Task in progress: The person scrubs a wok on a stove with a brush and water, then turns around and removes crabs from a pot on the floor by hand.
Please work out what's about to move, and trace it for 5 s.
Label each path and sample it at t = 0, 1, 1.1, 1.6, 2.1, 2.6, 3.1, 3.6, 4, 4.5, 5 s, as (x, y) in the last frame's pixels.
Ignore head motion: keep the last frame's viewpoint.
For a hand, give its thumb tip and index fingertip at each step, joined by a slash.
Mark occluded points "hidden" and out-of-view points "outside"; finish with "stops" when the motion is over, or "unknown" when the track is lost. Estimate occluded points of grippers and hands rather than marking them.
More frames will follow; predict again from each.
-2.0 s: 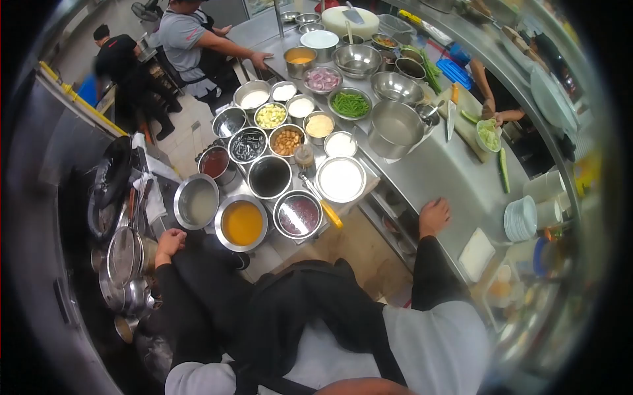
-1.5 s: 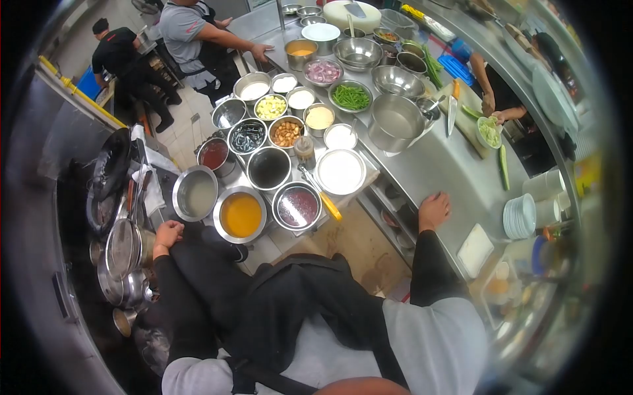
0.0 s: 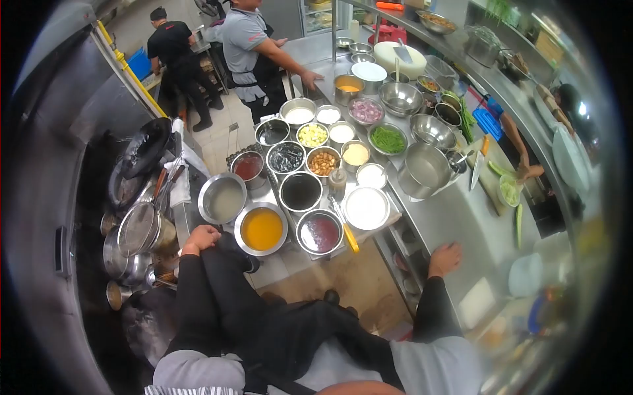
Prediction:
left hand: (219, 236)/(217, 237) (218, 239)/(209, 236) (217, 237)/(210, 239) (216, 232)/(211, 237) (219, 235)/(210, 232) (216, 233)/(212, 235) (211, 223)/(211, 224) (211, 223)/(210, 224) stops

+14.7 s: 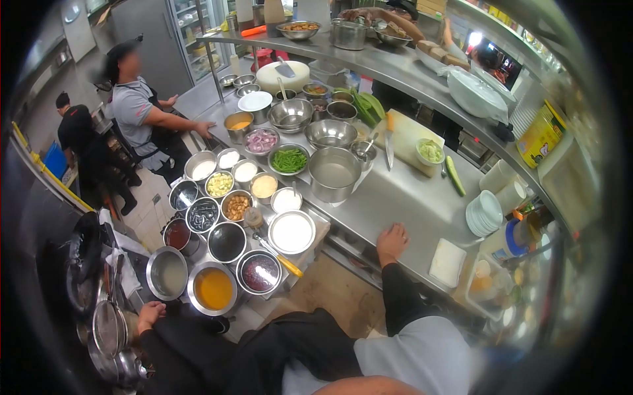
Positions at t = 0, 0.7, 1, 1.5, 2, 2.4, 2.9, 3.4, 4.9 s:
long-handled steel ladle: hidden hidden hidden hidden hidden (154, 382) (154, 382) (154, 382) (131, 378)
left hand: (163, 305)/(163, 305) (164, 305)/(162, 304) (164, 306)/(163, 306) (164, 305)/(163, 305) (158, 310)/(161, 312) (190, 394)/(176, 393) (210, 394)/outside outside outside
right hand: (387, 232)/(396, 224) (387, 231)/(396, 224) (388, 231)/(398, 224) (387, 233)/(396, 226) (386, 230)/(392, 228) (265, 287)/(253, 268) unknown

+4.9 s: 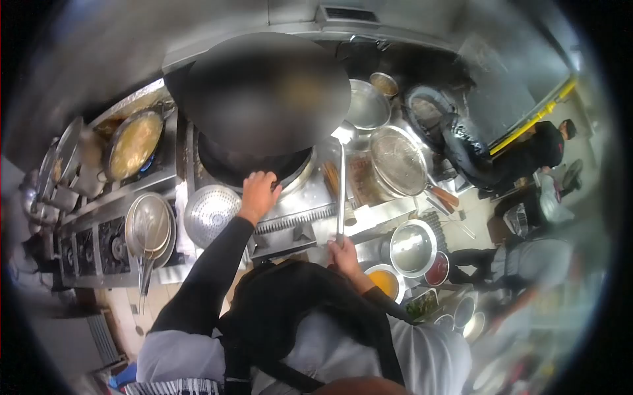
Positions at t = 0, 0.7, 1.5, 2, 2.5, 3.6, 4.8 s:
long-handled steel ladle: (342, 170) (357, 110) (345, 128) (313, 138) (345, 121) (343, 173) hidden
bamboo wok brush: (332, 183) (332, 183) (332, 183) (332, 183) (332, 183) (332, 183) (251, 152)
left hand: (278, 189)/(272, 183) (198, 245)/(186, 232) (239, 234)/(237, 218) (269, 193)/(270, 193) (251, 209)/(247, 189) (224, 244)/(218, 226) (190, 263)/(178, 248)
right hand: (331, 238)/(334, 237) (362, 143)/(368, 136) (364, 139)/(365, 145) (337, 180)/(336, 164) (351, 125)/(350, 125) (356, 218)/(359, 198) (259, 152)/(266, 151)

